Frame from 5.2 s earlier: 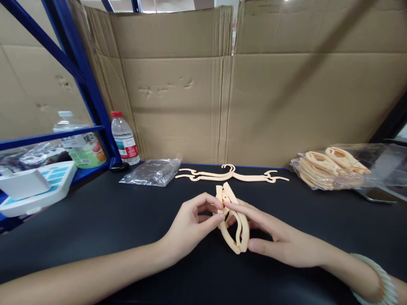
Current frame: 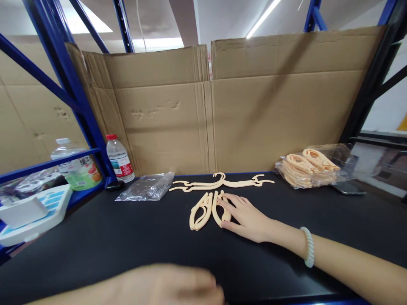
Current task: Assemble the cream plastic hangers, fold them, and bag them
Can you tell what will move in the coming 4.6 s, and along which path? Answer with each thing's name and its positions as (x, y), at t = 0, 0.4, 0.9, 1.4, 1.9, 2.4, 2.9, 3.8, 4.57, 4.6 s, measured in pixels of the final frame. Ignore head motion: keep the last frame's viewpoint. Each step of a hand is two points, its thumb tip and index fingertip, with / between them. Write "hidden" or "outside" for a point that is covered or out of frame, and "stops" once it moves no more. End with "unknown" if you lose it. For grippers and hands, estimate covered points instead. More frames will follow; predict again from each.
cream plastic folding hanger: (221, 184) (221, 184) (221, 184) (222, 184) (225, 179) (225, 177) (224, 182) (220, 192) (219, 218) (219, 222)
right hand: (221, 224)/(217, 201) (223, 226)/(218, 202) (229, 212)/(225, 194) (247, 189)/(242, 185) (247, 186)/(247, 187) (250, 193)/(244, 190) (252, 194)/(242, 191) (257, 191)/(252, 191) (243, 197)/(243, 190) (241, 198)/(243, 191)

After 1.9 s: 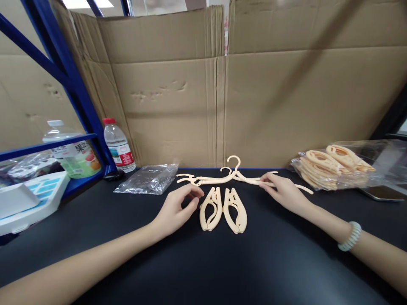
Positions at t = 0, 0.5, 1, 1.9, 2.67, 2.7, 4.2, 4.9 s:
cream plastic folding hanger: (236, 175) (239, 173) (238, 179) (232, 190) (233, 223) (233, 228) (234, 224) (253, 213)
left hand: (198, 199)/(203, 198) (191, 196)/(187, 174) (197, 203)/(194, 172) (201, 196)/(201, 190) (206, 199)/(203, 192) (208, 201)/(205, 194) (223, 243)/(232, 213) (225, 263)/(239, 227)
right hand: (261, 183)/(262, 185) (268, 193)/(260, 189) (270, 194)/(258, 189) (277, 191)/(270, 190) (263, 199)/(261, 189) (261, 200)/(261, 191) (254, 242)/(235, 231) (257, 225)/(247, 208)

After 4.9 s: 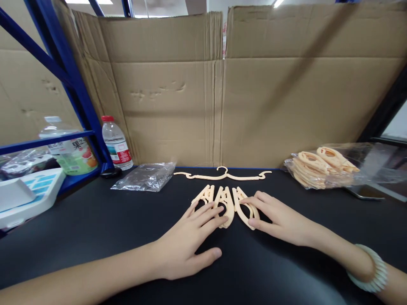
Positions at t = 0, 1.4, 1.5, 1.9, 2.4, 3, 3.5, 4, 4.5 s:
cream plastic folding hanger: (245, 208) (239, 200) stops
cream plastic folding hanger: (226, 175) (226, 175) (226, 175) (226, 175) (226, 175) (225, 176) (232, 178) (239, 166) (230, 176)
left hand: (218, 254)/(232, 221) (211, 239)/(227, 237) (211, 240)/(226, 239) (210, 241)/(227, 236) (211, 241)/(229, 232) (213, 246)/(232, 229) (213, 249)/(232, 227) (200, 202)/(204, 193) (191, 189)/(187, 175)
right hand: (250, 220)/(241, 205) (249, 217)/(241, 197) (249, 215)/(241, 197) (251, 211)/(240, 195) (252, 210)/(241, 196) (258, 188)/(252, 174) (258, 187)/(260, 190) (269, 178)/(270, 180) (265, 184)/(261, 183)

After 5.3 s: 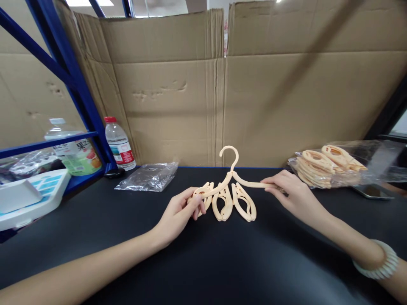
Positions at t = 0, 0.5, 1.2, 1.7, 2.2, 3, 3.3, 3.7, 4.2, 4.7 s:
cream plastic folding hanger: (231, 175) (230, 177) (226, 172) (228, 181) (240, 223) (231, 216) (235, 208) (233, 207) (229, 209) (264, 194)
left hand: (203, 195)/(205, 205) (197, 190)/(203, 195) (195, 188)/(202, 192) (200, 191)/(203, 194) (214, 206)/(210, 212) (218, 211)/(220, 202) (218, 223)/(226, 199) (219, 227)/(229, 202) (201, 243)/(229, 208) (199, 225)/(218, 199)
right hand: (266, 187)/(263, 185) (263, 191)/(263, 186) (277, 188)/(262, 179) (265, 187)/(258, 180) (263, 190)/(255, 180) (246, 236)/(229, 222) (248, 235)/(230, 207) (252, 245)/(233, 204) (251, 251)/(231, 225) (263, 198)/(262, 197)

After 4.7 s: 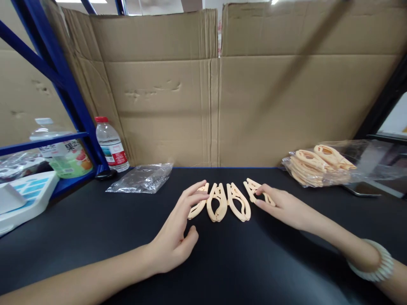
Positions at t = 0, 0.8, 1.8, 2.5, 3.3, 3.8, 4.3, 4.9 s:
cream plastic folding hanger: (198, 202) (196, 193) (199, 175) stops
cream plastic folding hanger: (217, 202) (216, 193) (214, 176) stops
cream plastic folding hanger: (238, 202) (235, 194) (230, 179) stops
cream plastic folding hanger: (258, 194) (252, 190) (243, 175) stops
clear plastic bag: (141, 180) (141, 180) (141, 180) (139, 180) (140, 178) (218, 189) (234, 214) (235, 218)
left hand: (192, 227)/(211, 200) (219, 233)/(221, 199) (202, 193)/(207, 182) (160, 175)/(149, 167) (159, 180)/(161, 177) (201, 215)/(210, 217) (213, 238)/(225, 246) (218, 258)/(225, 254)
right hand: (257, 198)/(256, 197) (235, 225)/(225, 197) (234, 182)/(231, 171) (240, 182)/(238, 188) (240, 182)/(241, 189) (257, 175)/(251, 177) (236, 225)/(222, 201) (235, 253)/(215, 215)

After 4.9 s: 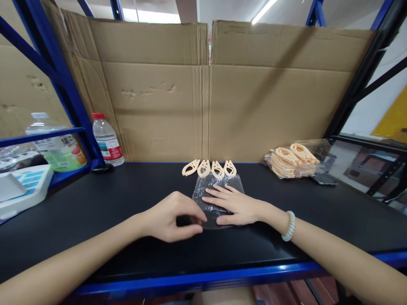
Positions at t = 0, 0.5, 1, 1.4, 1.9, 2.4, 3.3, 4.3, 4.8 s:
cream plastic folding hanger: (230, 169) (230, 169) (230, 169) (230, 169) (229, 169) (240, 173) (247, 172) (220, 190) (218, 195)
clear plastic bag: (219, 201) (211, 206) (214, 204) (214, 204) (213, 202) (219, 202) (212, 201) (204, 198) (205, 195)
left hand: (202, 224)/(209, 223) (204, 208)/(213, 197) (201, 223)/(214, 202) (199, 223)/(207, 211) (199, 222)/(206, 215) (200, 219)/(213, 219) (200, 221)/(218, 217) (195, 210)/(205, 216) (195, 207)/(206, 202)
right hand: (217, 226)/(203, 199) (213, 233)/(198, 203) (224, 187)/(218, 189) (237, 170)/(232, 174) (245, 174)/(225, 165) (251, 177)/(233, 172) (258, 174)/(249, 174) (232, 190)/(226, 190) (235, 199)/(224, 202)

